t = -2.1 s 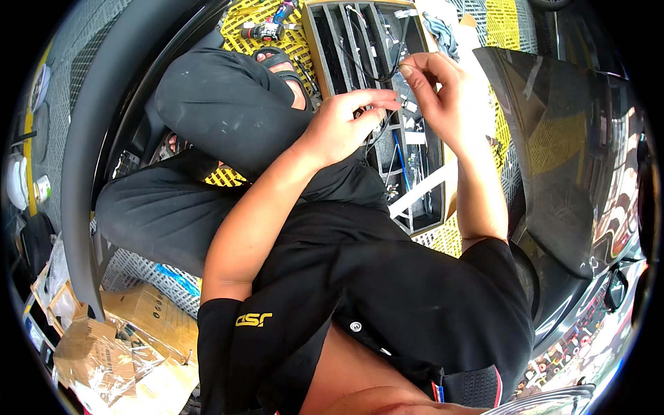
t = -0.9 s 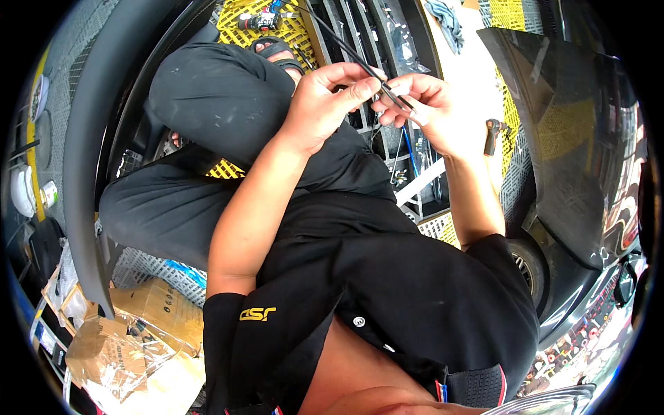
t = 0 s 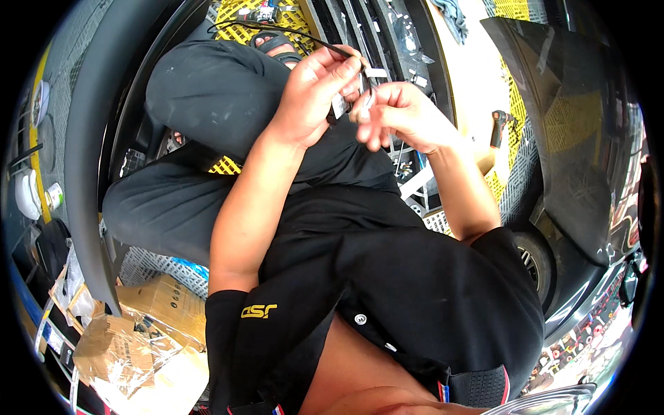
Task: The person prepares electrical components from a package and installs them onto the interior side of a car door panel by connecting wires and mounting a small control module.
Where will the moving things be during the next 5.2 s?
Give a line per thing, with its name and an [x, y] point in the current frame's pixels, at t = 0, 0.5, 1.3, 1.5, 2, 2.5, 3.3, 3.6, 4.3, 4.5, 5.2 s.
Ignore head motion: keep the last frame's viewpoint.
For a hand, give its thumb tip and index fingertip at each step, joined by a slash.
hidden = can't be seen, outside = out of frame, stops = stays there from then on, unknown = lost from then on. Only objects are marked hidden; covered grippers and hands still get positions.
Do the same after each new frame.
small black control module with white label: [338, 107] [336, 107] hidden hidden hidden [331, 104] [308, 81] [310, 81] [309, 80] [309, 80] [307, 87]
thin black cable with white plugs: [296, 33] [303, 46] [293, 66] [284, 88] [291, 61] [516, 17] [339, 103] [333, 101] [342, 134] [341, 134] [329, 130]
left hand: [353, 62]/[362, 60] [352, 59]/[355, 62] [362, 68]/[347, 67] [357, 64]/[341, 68] [353, 62]/[336, 57] [334, 56]/[352, 41] [261, 41]/[294, 26] [257, 43]/[294, 26] [263, 46]/[281, 27] [264, 46]/[281, 27] [270, 47]/[289, 31]
right hand: [369, 109]/[360, 112] [376, 79]/[375, 73] [385, 76]/[378, 91] [416, 80]/[407, 94] [382, 81]/[380, 59] [587, 72]/[577, 54] [342, 108]/[345, 103] [340, 101]/[333, 106] [344, 95]/[330, 103] [343, 94]/[329, 103] [333, 94]/[323, 99]

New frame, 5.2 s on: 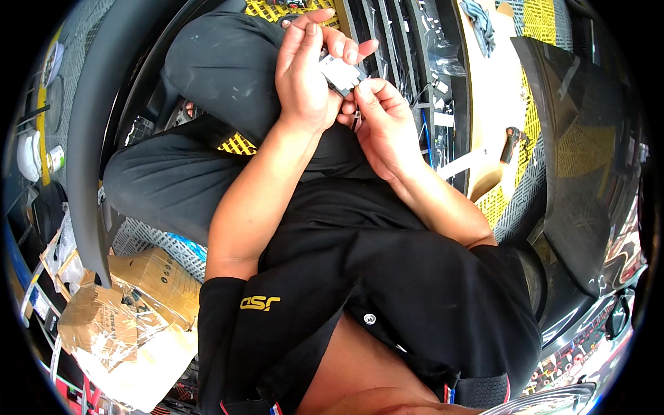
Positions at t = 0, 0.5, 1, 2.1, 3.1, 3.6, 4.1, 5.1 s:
small black control module with white label: [339, 74] [309, 67] [111, 224] [59, 236] [183, 303] [260, 280] [207, 202] [202, 174]
thin black cable with white plugs: [356, 120] [359, 80] [263, 135] [113, 307] [339, 252] [389, 145] [384, 158] [356, 153]
black car door panel with white backing: [124, 93] [124, 93] [124, 93] [124, 93] [146, 154] [192, 143] [210, 99] [184, 96]
left hand: [307, 27]/[330, 14] [321, 56]/[319, 27] [111, 250]/[77, 185] [56, 231]/[63, 217] [193, 292]/[171, 290] [274, 280]/[245, 279] [217, 203]/[219, 167] [239, 148]/[235, 125]
right hand: [364, 85]/[352, 88] [370, 91]/[366, 80] [425, 76]/[411, 63] unknown

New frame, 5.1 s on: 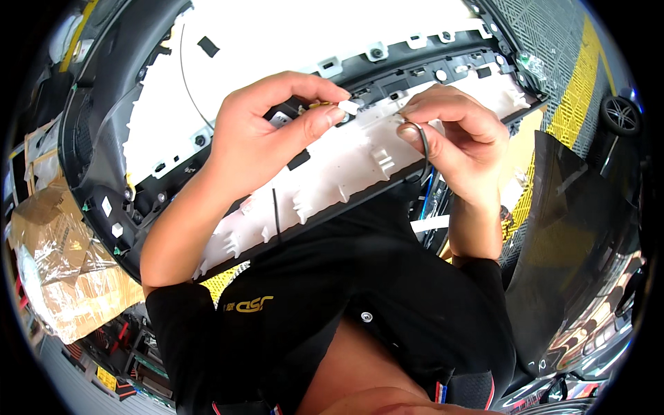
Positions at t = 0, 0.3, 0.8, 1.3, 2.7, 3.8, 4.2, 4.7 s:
small black control module with white label: [284, 117] [281, 114] [290, 108] [292, 108] hidden hidden hidden [116, 49]
thin black cable with white plugs: [425, 161] [391, 156] [399, 155] [391, 160] [386, 159] [215, 98] [191, 93] [211, 97]
black car door panel with white backing: [285, 57] [285, 57] [285, 57] [285, 57] [285, 57] [340, 48] [296, 61] [231, 73]
left hand: [333, 114]/[337, 95] [322, 97]/[330, 86] [335, 108]/[337, 110] [338, 112]/[339, 118] [332, 108]/[336, 107] unknown
right hand: [407, 128]/[406, 110] [370, 106]/[369, 89] [380, 110]/[366, 98] [381, 124]/[371, 115] [366, 115]/[355, 92] [372, 180]/[391, 152] [403, 171]/[411, 150] [419, 159]/[417, 152]

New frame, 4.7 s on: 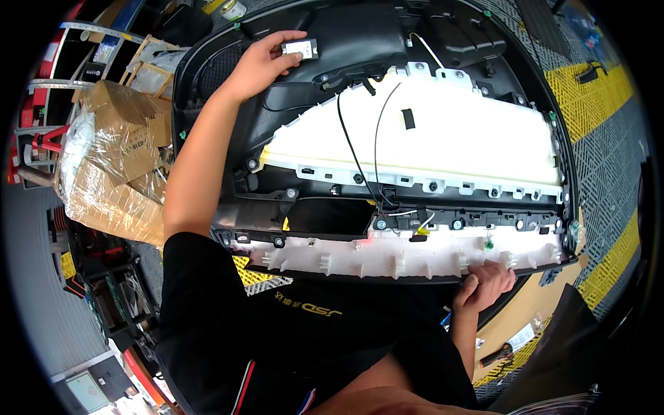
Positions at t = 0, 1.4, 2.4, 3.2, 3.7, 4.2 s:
small black control module with white label: [300, 49] [350, 71] [339, 65] [335, 63] [334, 70] [336, 73]
thin black cable with white plugs: [351, 145] hidden [321, 115] [319, 116] [324, 134] [322, 149]
black car door panel with white backing: [379, 140] [420, 153] [432, 148] stops
black wiring harness with multiple connectors: hidden hidden [421, 294] [429, 296] [488, 308] [489, 312]
left hand: [296, 59]/[304, 38] [365, 79]/[360, 59] [359, 78]/[341, 58] [357, 79]/[330, 53] [358, 84]/[330, 56] [357, 84]/[343, 64]
right hand: [473, 273]/[474, 267] [455, 274]/[467, 268] [416, 314]/[418, 311] [435, 309]/[437, 309] [484, 316]/[481, 311] [491, 317]/[487, 310]

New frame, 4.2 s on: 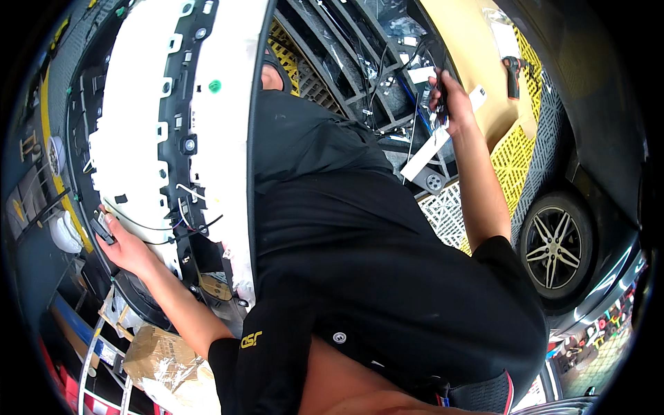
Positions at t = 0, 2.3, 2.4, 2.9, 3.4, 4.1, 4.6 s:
small black control module with white label: [103, 229] [112, 225] [111, 226] [108, 229] [104, 241] [96, 306] [96, 262]
thin black cable with white plugs: [161, 241] [176, 212] [174, 215] [172, 215] [169, 213] [150, 238] [142, 237]
black wiring harness with multiple connectors: [436, 73] hidden hidden hidden [609, 85] hidden [140, 194]
left hand: [108, 215]/[100, 216] [112, 216]/[108, 211] [111, 217]/[106, 211] [109, 219]/[104, 209] [105, 231]/[98, 222] [98, 310]/[88, 295] [102, 276]/[89, 249]

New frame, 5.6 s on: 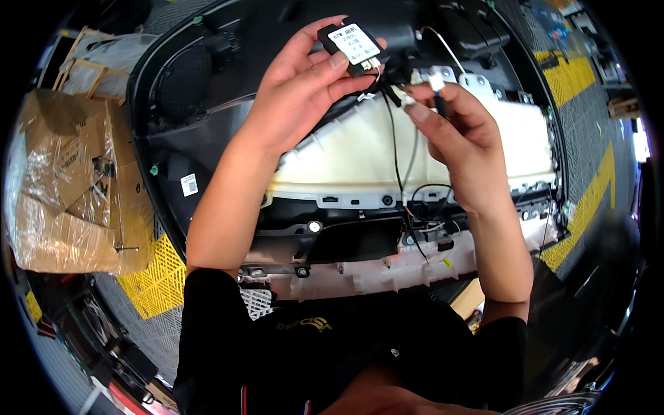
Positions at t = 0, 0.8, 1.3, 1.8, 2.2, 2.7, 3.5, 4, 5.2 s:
small black control module with white label: [352, 46] [384, 78] [387, 79] [384, 82] [383, 81] [379, 82] [374, 74] [336, 45] [310, 56]
thin black cable with white plugs: [397, 171] [401, 179] [403, 180] [401, 180] [401, 174] [398, 174] [399, 172] [398, 177] [379, 164]
black wiring harness with multiple connectors: [431, 189] [439, 198] [441, 199] [438, 201] [436, 205] [489, 182] [472, 152] [460, 196] hidden
left hand: [337, 52]/[351, 20] [377, 94]/[381, 43] [379, 96]/[382, 41] [375, 98]/[383, 43] [380, 120]/[381, 43] [378, 119]/[379, 50] [377, 109]/[373, 46] [353, 74]/[329, 28] [314, 68]/[312, 35]
right hand: [415, 113]/[411, 94] [400, 117]/[411, 106] [400, 121]/[416, 113] [397, 121]/[417, 116] [396, 114]/[414, 116] [474, 71]/[477, 67] [452, 34]/[446, 28] [400, 114]/[405, 108] unknown

